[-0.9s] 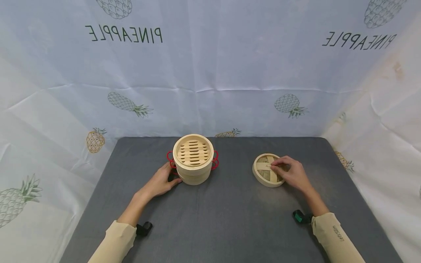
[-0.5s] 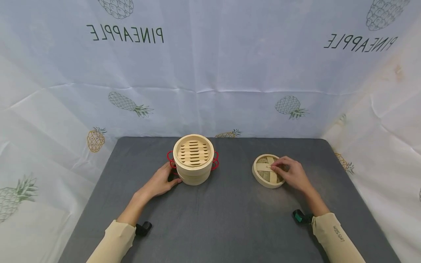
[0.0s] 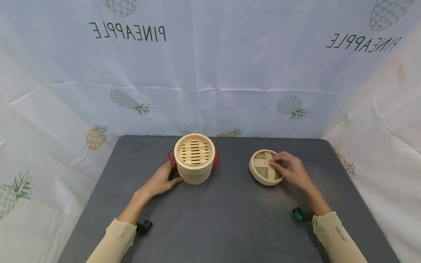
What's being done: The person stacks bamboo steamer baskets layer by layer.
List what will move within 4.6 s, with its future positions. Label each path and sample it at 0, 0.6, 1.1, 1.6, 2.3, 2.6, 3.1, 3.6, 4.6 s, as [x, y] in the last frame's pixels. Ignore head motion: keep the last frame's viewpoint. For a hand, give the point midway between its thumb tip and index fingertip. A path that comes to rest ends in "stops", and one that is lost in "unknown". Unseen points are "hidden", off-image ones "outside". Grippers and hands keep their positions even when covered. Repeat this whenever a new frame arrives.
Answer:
round woven bamboo steamer lid: [266, 167] [262, 162] [261, 160] [258, 158] [252, 154] [249, 152] [243, 149] [234, 147] [219, 143]
right hand: [272, 165] [269, 161] [266, 159] [265, 158] [258, 153] [255, 151] [249, 148] [239, 146] [223, 141]

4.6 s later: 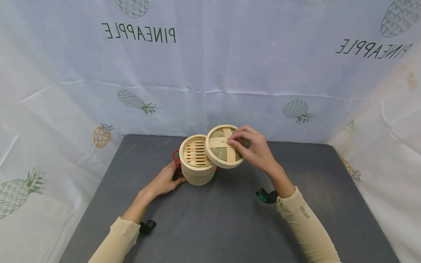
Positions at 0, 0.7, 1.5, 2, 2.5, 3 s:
round woven bamboo steamer lid: [225, 145] [210, 145] [198, 148] stops
right hand: [229, 143] [213, 143] [199, 145] stops

